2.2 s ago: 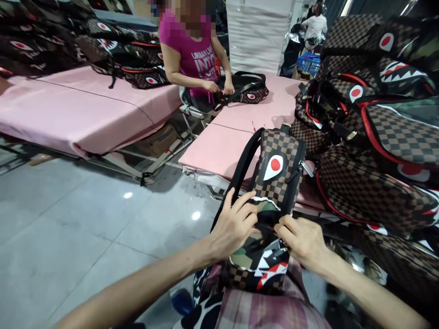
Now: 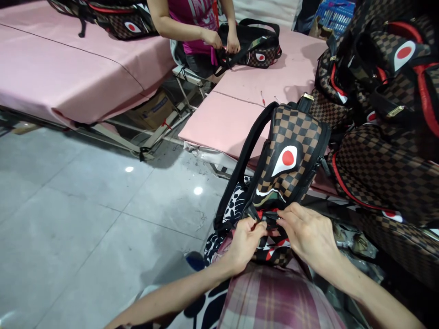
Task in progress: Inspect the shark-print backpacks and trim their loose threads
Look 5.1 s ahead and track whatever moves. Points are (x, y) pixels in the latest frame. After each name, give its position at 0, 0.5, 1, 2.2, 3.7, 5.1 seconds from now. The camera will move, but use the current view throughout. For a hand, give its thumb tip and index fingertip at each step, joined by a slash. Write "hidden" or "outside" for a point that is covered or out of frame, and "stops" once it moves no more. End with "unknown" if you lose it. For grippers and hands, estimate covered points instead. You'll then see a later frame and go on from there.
checkered camo shark-print backpack: (281, 185) (281, 185) (280, 186) (278, 186) (277, 184) (267, 186)
small black thread snips: (272, 217) (272, 216) (271, 219) (272, 220) (266, 216) (322, 196)
left hand: (272, 222)/(272, 227) (272, 221)/(274, 227) (272, 221)/(275, 221) (269, 223)/(275, 225) (265, 222)/(264, 230) (259, 182)/(258, 174)
right hand: (281, 218)/(277, 217) (283, 215)/(279, 218) (286, 213)/(280, 216) (292, 226)/(294, 214) (278, 217)/(278, 220) (315, 193)/(311, 190)

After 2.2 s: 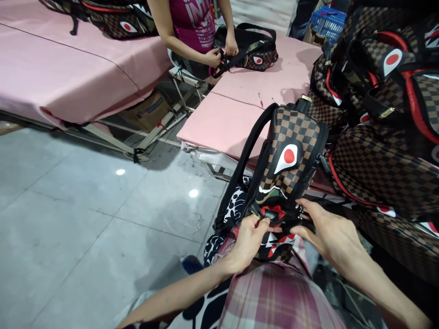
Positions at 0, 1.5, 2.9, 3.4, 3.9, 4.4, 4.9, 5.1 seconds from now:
checkered camo shark-print backpack: (281, 183) (280, 181) (270, 183) (258, 202) (274, 182) (278, 185) (282, 181) (286, 182)
small black thread snips: (276, 216) (270, 213) (321, 193) (310, 186) (267, 233) (286, 213) (308, 189) (309, 198)
left hand: (274, 218)/(278, 221) (270, 218)/(268, 226) (262, 180)/(261, 171) unknown
right hand: (295, 221)/(297, 209) (281, 213)/(281, 216) (314, 191)/(310, 188) (303, 185)/(291, 177) (281, 242)/(262, 235) (290, 193)/(282, 189) (292, 196)/(294, 198) (295, 201)/(294, 201)

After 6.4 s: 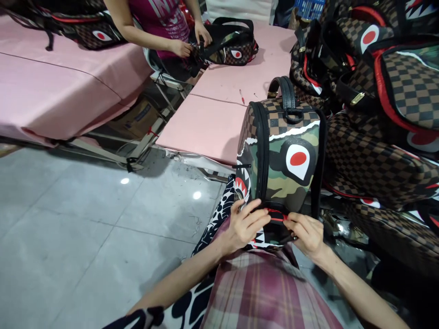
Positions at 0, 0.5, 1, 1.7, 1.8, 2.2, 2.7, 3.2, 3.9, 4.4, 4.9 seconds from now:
checkered camo shark-print backpack: (280, 174) (275, 171) (270, 184) (278, 202) (292, 203) (273, 136) (256, 130) (251, 131) (249, 133) (234, 126) (227, 130)
small black thread snips: (289, 239) (281, 196) (283, 204) (313, 205) (337, 226) (288, 189) (365, 31) (393, 14) (375, 17) hidden (288, 12)
left hand: (257, 218)/(265, 218) (251, 196)/(249, 186) (240, 161)/(242, 163) (267, 90)/(269, 68) (294, 24)/outside (217, 95)/(227, 82) (198, 88)/(206, 98) (200, 34)/(214, 17) (184, 37)/(202, 71) outside/(173, 43) (166, 5)/(186, 40)
right hand: (292, 225)/(285, 223) (285, 197)/(287, 198) (285, 201)/(284, 201) (298, 195)/(305, 173) (301, 206)/(314, 181) (277, 183)/(276, 166) (340, 37)/(345, 12) (361, 12)/(344, 26) (356, 12)/(339, 27) unknown

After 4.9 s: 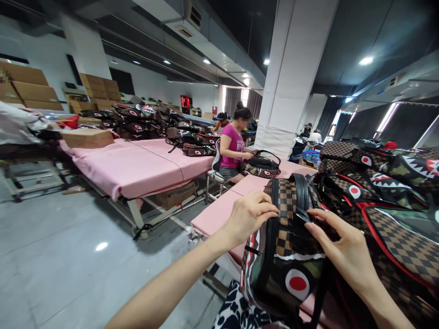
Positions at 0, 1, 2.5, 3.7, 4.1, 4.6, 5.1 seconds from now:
checkered camo shark-print backpack: (285, 251) (287, 249) (302, 263) (310, 251) (308, 258) (297, 254) (288, 247)
small black thread snips: (309, 218) (291, 218) (334, 222) (384, 252) (360, 218) (332, 200) (315, 183)
left hand: (274, 208)/(273, 212) (281, 207)/(276, 203) (320, 195)/(326, 202) (312, 246)/(315, 232) (313, 239)/(316, 212) (319, 241)/(306, 230) (279, 178)/(281, 187)
right hand: (309, 224)/(307, 213) (301, 221)/(297, 217) (331, 219)/(325, 216) (359, 235)/(346, 227) (341, 213)/(331, 204) (318, 210)/(306, 198) (312, 197)/(311, 201)

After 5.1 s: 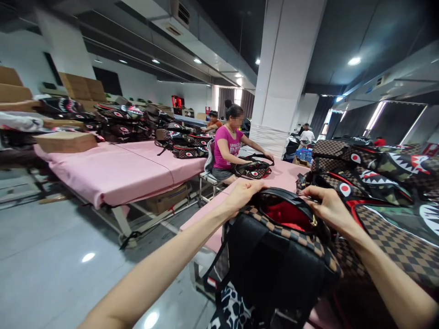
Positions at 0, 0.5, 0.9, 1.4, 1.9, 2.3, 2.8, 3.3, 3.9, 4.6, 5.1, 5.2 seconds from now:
checkered camo shark-print backpack: (274, 256) (281, 267) (279, 272) (284, 274) (283, 267) (279, 265) (282, 266) (290, 269) (292, 266) (295, 267) (283, 272) (282, 277)
small black thread snips: (303, 186) (306, 186) (305, 190) (307, 193) (355, 201) (332, 279) (321, 273) (361, 269) (334, 249) (340, 269) (343, 275) (348, 276)
left hand: (266, 181)/(269, 191) (275, 202)/(275, 200) (277, 198)/(264, 202) (311, 289)/(302, 259) (304, 245)/(284, 242) (310, 222)/(285, 229) (326, 254)/(326, 249) (328, 238)/(319, 242) (329, 238)/(320, 242) (314, 203)/(306, 226) (267, 244)/(271, 256) (272, 255)/(275, 259)
right hand: (300, 200)/(299, 205) (295, 196)/(305, 204) (294, 203)/(303, 210) (294, 205)/(303, 213) (336, 204)/(332, 217) (309, 261)/(308, 275) (306, 259)/(301, 262) (352, 273)/(350, 255) (345, 255)/(336, 253) (321, 263)/(317, 264) (319, 262)/(325, 277) (322, 266)/(324, 277)

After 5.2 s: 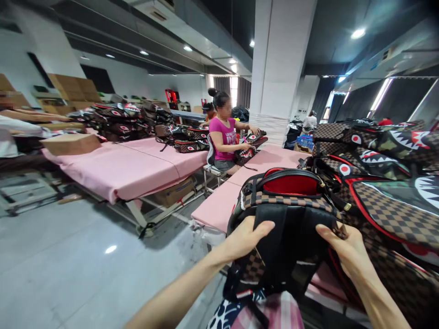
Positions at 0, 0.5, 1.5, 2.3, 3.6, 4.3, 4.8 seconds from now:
checkered camo shark-print backpack: (283, 238) (295, 264) (272, 259) (273, 262) (271, 263) (275, 231) (276, 240)
small black thread snips: (340, 233) (320, 243) (298, 255) (299, 273) (310, 253) (306, 221) (323, 242)
left hand: (273, 219)/(277, 225) (283, 190)/(295, 200) (253, 240)/(266, 249) (241, 257)/(255, 266) (255, 239)/(253, 228) (295, 195)/(298, 190) (300, 205)/(294, 205)
right hand: (317, 227)/(320, 237) (342, 200)/(356, 223) (287, 253)/(290, 257) (287, 271)/(298, 281) (300, 248)/(302, 257) (302, 223)/(298, 224) (316, 236)/(308, 244)

